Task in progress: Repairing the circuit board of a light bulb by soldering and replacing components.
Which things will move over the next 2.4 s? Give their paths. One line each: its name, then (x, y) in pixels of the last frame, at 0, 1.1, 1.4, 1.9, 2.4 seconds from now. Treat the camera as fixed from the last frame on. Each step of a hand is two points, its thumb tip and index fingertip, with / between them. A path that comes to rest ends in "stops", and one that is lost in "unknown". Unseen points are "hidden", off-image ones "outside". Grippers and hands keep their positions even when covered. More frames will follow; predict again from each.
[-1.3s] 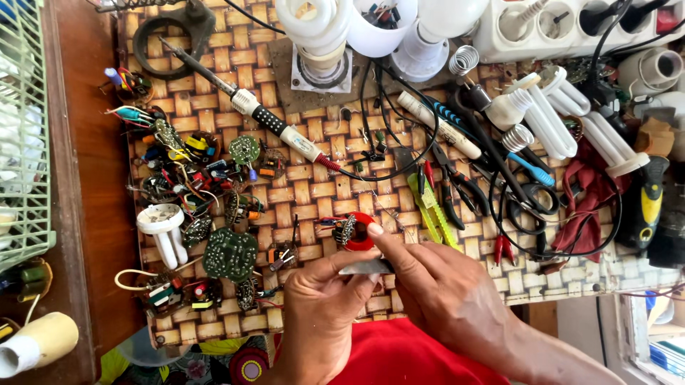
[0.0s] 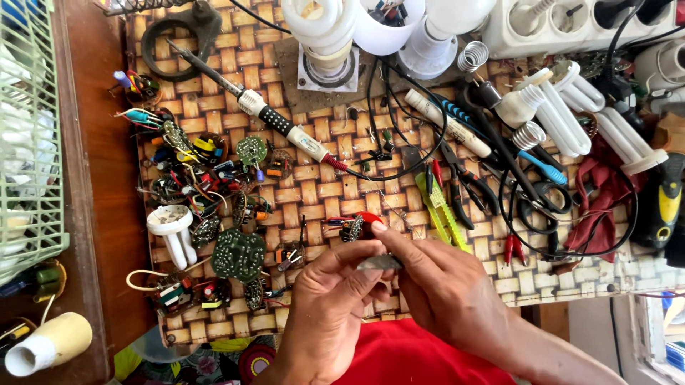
left hand: (377, 271)/(375, 249) (382, 281)/(388, 263) (376, 272)/(377, 251) (380, 275)/(381, 258) (382, 287)/(382, 274)
right hand: (402, 265)/(380, 230) (396, 269)/(381, 228) (403, 281)/(379, 229) (400, 283)/(373, 235) (414, 271)/(393, 221)

